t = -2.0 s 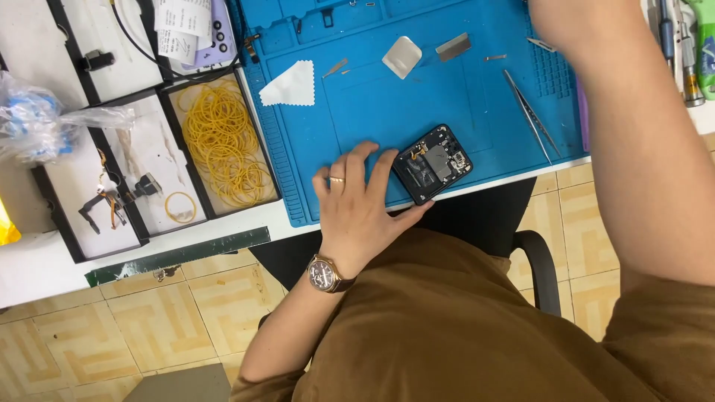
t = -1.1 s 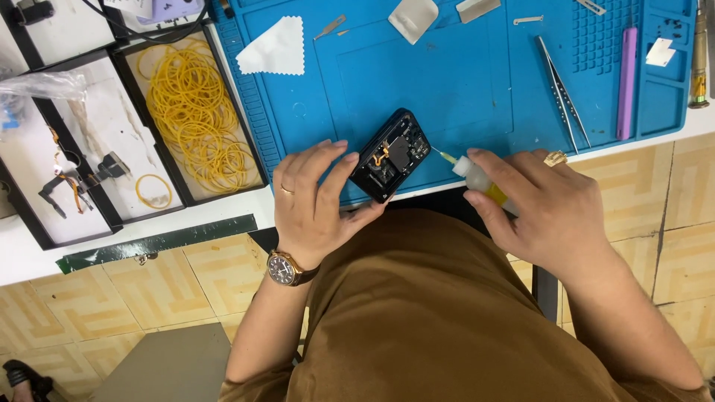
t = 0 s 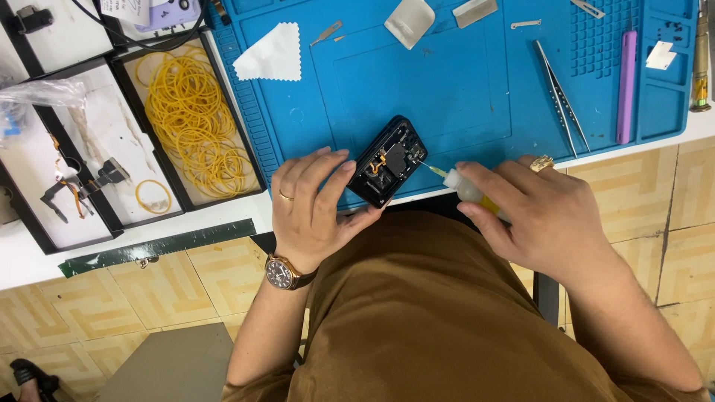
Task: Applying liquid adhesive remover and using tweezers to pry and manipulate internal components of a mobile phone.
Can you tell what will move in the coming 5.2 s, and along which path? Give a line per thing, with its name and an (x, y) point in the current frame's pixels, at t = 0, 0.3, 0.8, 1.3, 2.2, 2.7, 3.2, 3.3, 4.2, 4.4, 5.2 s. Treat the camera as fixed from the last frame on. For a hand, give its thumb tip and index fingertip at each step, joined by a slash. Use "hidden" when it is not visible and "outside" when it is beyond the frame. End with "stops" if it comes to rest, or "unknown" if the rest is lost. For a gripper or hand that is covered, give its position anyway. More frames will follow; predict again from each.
needle-tip squeeze bottle: (474, 190) (476, 180) (457, 160) (449, 153) (440, 154) hidden hidden hidden hidden hidden hidden
metal tweezers: (562, 97) (562, 97) (562, 97) (562, 97) (562, 97) (562, 97) (562, 97) (562, 97) (560, 88) (545, 90) (497, 168)
left hand: (383, 206)/(351, 167) (383, 206)/(351, 167) (382, 204)/(346, 158) (391, 193)/(342, 149) (394, 193)/(340, 149) (393, 196)/(341, 152) (390, 192)/(339, 145) (390, 189)/(342, 140) (389, 193)/(358, 148) (390, 194)/(360, 149) (394, 201)/(363, 144)
right hand: (462, 205)/(465, 169) (462, 189)/(466, 153) (442, 170)/(449, 131) (433, 162)/(443, 124) (425, 163)/(436, 127) unknown

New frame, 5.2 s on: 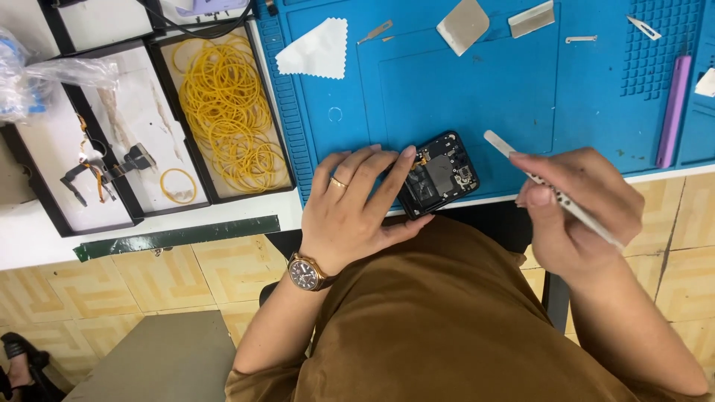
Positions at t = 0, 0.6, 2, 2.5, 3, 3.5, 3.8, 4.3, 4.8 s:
metal tweezers: (553, 190) (497, 203) (524, 176) (485, 208) (510, 182) (519, 174) (527, 166) (503, 188) (488, 186)
left hand: (435, 212)/(411, 152) (453, 201)/(422, 139) (453, 204)/(424, 142) (452, 201)/(425, 140) (453, 200)/(422, 136) (453, 201)/(422, 137) (452, 200)/(421, 136) (452, 196)/(422, 135) (451, 193)/(423, 134)
right hand: (535, 186)/(526, 164) (493, 197)/(473, 173) (516, 170)/(488, 157) (475, 191)/(467, 166) (489, 166)/(475, 151) (493, 160)/(479, 146) (501, 155)/(487, 143) (486, 174)/(476, 154) (476, 165)/(468, 147)

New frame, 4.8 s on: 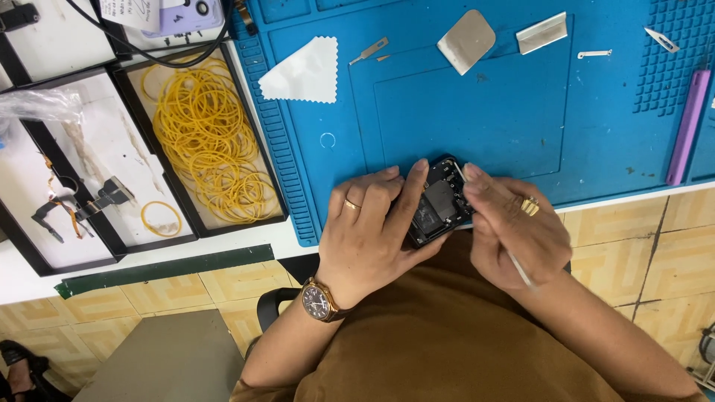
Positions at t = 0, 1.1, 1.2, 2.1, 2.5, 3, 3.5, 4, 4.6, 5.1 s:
metal tweezers: (494, 228) (496, 235) (523, 219) (487, 248) (547, 199) (553, 219) (517, 237) (516, 236) (559, 265) (643, 347)
left hand: (453, 229)/(422, 169) (451, 227)/(420, 168) (451, 229)/(419, 169) (450, 231)/(421, 172) (456, 233)/(423, 174) (456, 232)/(423, 175) (453, 231)/(424, 175) (454, 232)/(425, 175) (465, 244)/(450, 213) (474, 308)/(480, 304)
right hand: (481, 205)/(472, 187) (464, 200)/(460, 193) (483, 198)/(471, 183) (470, 212)/(463, 200) (517, 186)/(494, 172) (527, 204)/(502, 183) (494, 212)/(482, 192) (490, 213)/(474, 201) (527, 256)/(496, 232) (623, 341)/(564, 303)

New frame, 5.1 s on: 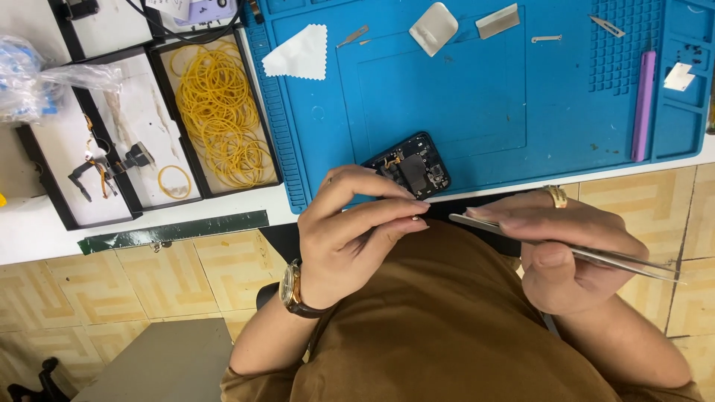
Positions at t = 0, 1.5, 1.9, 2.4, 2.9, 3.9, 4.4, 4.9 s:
metal tweezers: (564, 248) (561, 265) (508, 290) (552, 220) outside outside (619, 175) (554, 194)
left hand: (420, 217)/(422, 210) (360, 199)/(370, 215) (465, 246)/(463, 258) (432, 207)/(434, 189) (343, 176)/(341, 164) (342, 173)/(342, 164) (425, 213)/(393, 148) (413, 203)/(379, 151)
right hand: (543, 239)/(505, 224) (537, 259)/(490, 253) (459, 257)/(468, 231) (571, 175)/(562, 175) outside outside (619, 177)/(581, 163) (548, 195)/(522, 177)

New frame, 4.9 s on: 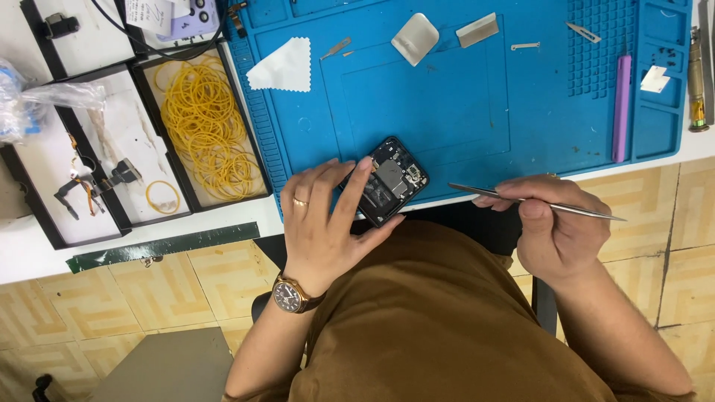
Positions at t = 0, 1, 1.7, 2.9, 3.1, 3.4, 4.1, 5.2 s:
black opened phone: (387, 181) (392, 185) (394, 186) (397, 182) (399, 178) (401, 176) (402, 183) (402, 184)
metal tweezers: (536, 202) (528, 194) (529, 201) (519, 177) (508, 180) (509, 180) (485, 198) (474, 166)
left hand: (403, 213)/(366, 165) (417, 233)/(390, 157) (425, 215)/(395, 153) (396, 218)/(355, 153) (388, 209)/(355, 151) (409, 223)/(354, 159) (398, 216)/(370, 161) (397, 215)/(371, 161)
right hand: (531, 204)/(507, 186) (518, 195)/(503, 179) (519, 201)/(501, 186) (529, 178)/(526, 187) (515, 183)/(502, 173) (513, 178)/(494, 166) (468, 201)/(458, 194) (454, 179)/(450, 180)

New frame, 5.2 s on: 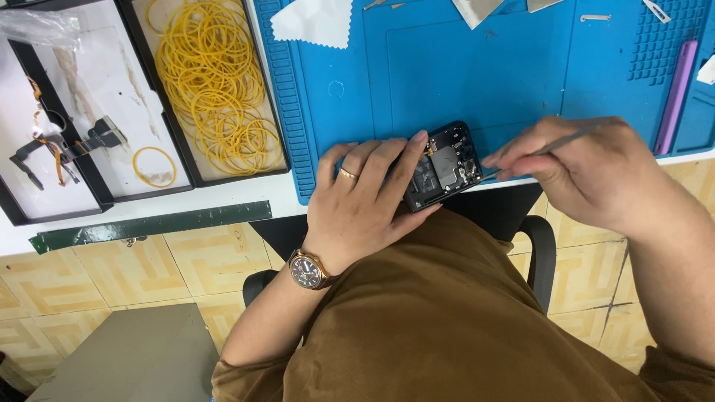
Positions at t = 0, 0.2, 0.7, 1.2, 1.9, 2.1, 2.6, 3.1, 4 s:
black opened phone: (440, 166) (438, 165) (444, 164) (449, 174) (472, 185) (475, 184) (484, 185) (485, 178) (493, 175)
metal tweezers: (538, 152) (549, 186) (552, 214) (542, 222) (544, 219) (540, 223) (542, 219) (538, 210) (602, 162)
left hand: (442, 201)/(422, 138) (440, 200)/(420, 136) (444, 199)/(421, 138) (460, 228)/(430, 140) (491, 233)/(473, 137) (494, 231)/(475, 138) (506, 231)/(474, 140) (510, 207)/(480, 136) (513, 211)/(481, 136)
right hand: (514, 165)/(505, 165) (524, 190)/(516, 184) (520, 210)/(519, 203) (516, 206)/(521, 196) (516, 204)/(532, 196) (513, 209)/(524, 192) (513, 207)/(532, 193) (518, 189)/(533, 176) (579, 151)/(552, 145)

